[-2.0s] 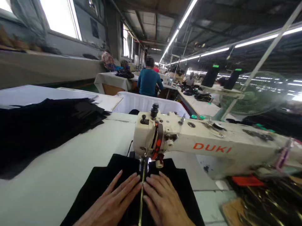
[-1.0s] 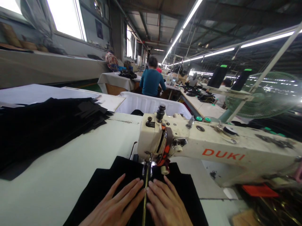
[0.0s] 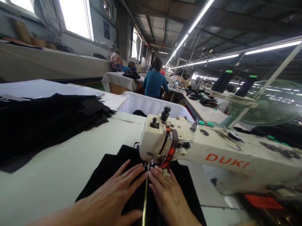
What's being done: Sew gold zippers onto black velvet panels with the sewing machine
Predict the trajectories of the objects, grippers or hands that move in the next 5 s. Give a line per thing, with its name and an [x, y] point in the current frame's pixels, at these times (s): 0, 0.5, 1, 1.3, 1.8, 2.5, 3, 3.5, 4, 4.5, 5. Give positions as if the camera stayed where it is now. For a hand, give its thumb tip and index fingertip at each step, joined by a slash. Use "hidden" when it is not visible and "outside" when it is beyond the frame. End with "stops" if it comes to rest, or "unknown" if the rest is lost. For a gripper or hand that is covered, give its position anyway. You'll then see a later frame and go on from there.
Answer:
black velvet panels joined by gold zipper: [145, 185] [139, 206] [139, 222] [140, 223] [139, 225] [138, 221] [139, 219] [141, 206] [142, 181] [137, 161] [135, 153]
left hand: [133, 211]/[150, 176] [139, 206]/[150, 173] outside outside outside outside outside outside outside/[146, 218] [122, 193]/[146, 186] [126, 184]/[149, 175]
right hand: [151, 183]/[146, 173] [151, 187]/[146, 172] outside outside outside outside outside outside [147, 204]/[143, 212] [148, 182]/[144, 181] [153, 175]/[152, 165]

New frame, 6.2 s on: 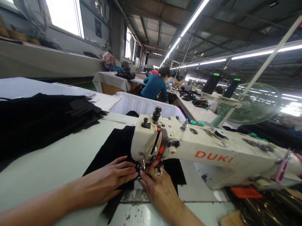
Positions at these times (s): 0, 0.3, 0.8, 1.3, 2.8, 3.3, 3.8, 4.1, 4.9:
black velvet panels joined by gold zipper: [128, 154] [128, 152] [128, 151] [128, 151] outside outside hidden hidden hidden
left hand: [116, 186]/[143, 176] [116, 182]/[143, 172] [118, 177]/[142, 169] [119, 179]/[141, 170] outside unknown
right hand: [142, 179]/[139, 172] [143, 175]/[140, 168] [145, 173]/[141, 167] [146, 174]/[140, 166] outside outside unknown

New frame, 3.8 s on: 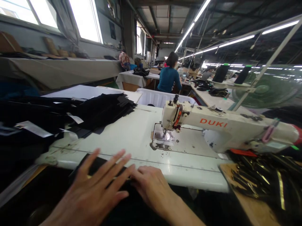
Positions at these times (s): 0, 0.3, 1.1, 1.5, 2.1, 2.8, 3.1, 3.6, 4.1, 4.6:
black velvet panels joined by gold zipper: [116, 182] [134, 199] [128, 200] [138, 201] [138, 198] [135, 198] [134, 196] [140, 195] [136, 204] [136, 204]
right hand: [134, 185]/[132, 182] [141, 195]/[144, 195] [150, 191]/[143, 195] [146, 176]/[146, 175] [144, 191]/[143, 190] [144, 196]/[140, 194] [140, 190]/[140, 181] [142, 186]/[142, 182] [141, 192]/[136, 183] [141, 190]/[136, 191]

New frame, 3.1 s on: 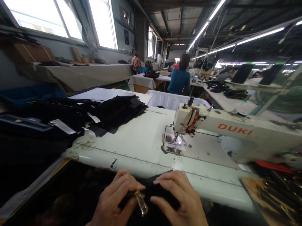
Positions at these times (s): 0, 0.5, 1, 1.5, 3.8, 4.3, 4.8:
black velvet panels joined by gold zipper: [147, 200] [153, 198] [149, 208] [149, 208] [79, 158] [79, 158] hidden
left hand: [136, 192]/[143, 192] [140, 192]/[147, 191] [139, 194]/[147, 196] [139, 197]/[147, 196] [141, 152]/[144, 139] [137, 155]/[142, 143] [139, 156]/[143, 144]
right hand: [155, 195]/[155, 185] [156, 191]/[156, 187] [155, 197]/[150, 186] [155, 195]/[151, 195] unknown

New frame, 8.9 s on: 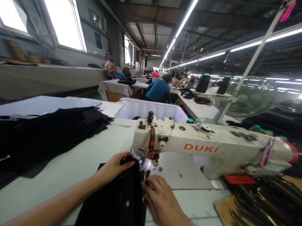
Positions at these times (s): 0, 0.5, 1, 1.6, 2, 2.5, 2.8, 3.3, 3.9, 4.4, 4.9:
black velvet panel with strap and gold ring: [116, 195] [119, 190] [118, 188] [118, 186] [119, 188] [119, 182] [120, 180] [120, 180] [119, 181] [106, 207] [113, 194]
gold zipper on black tape: [143, 191] [144, 194] [144, 193] [143, 194] [144, 193] [144, 189] [144, 186] [144, 185] [145, 187] [143, 209] [140, 208]
left hand: [134, 164]/[134, 161] [135, 206]/[143, 180] [134, 213]/[144, 177] [131, 213]/[144, 174] [131, 217]/[145, 176] [130, 215]/[143, 172] [131, 207]/[144, 168] [129, 206]/[143, 168] [131, 202]/[144, 167] outside/[138, 221] [118, 213]/[116, 222]
right hand: [147, 195]/[140, 187] [145, 194]/[141, 183] [145, 194]/[141, 185] [145, 193]/[141, 185] [149, 183]/[142, 172] [144, 179]/[142, 170] [145, 175]/[141, 165] [149, 176]/[142, 168] [152, 173]/[142, 166] outside/[143, 213] outside

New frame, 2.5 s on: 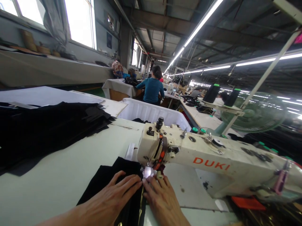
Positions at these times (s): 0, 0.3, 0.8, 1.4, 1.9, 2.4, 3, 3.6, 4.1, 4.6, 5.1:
black velvet panel with strap and gold ring: [116, 191] [118, 189] [117, 188] [116, 190] [100, 222] [110, 208] [115, 203] [99, 225] [97, 222] outside [111, 190]
gold zipper on black tape: [142, 201] [142, 198] [142, 197] [143, 199] outside [137, 225] [175, 202] outside outside outside [141, 199]
left hand: outside/[144, 182] [126, 223]/[144, 177] [124, 220]/[143, 177] [127, 215]/[144, 175] outside outside outside/[121, 221] outside outside outside outside
right hand: [142, 189]/[141, 178] [144, 184]/[141, 172] [148, 186]/[141, 176] [152, 183]/[142, 174] outside outside [188, 208]/[174, 210] outside outside outside/[141, 218] [155, 191]/[140, 177]

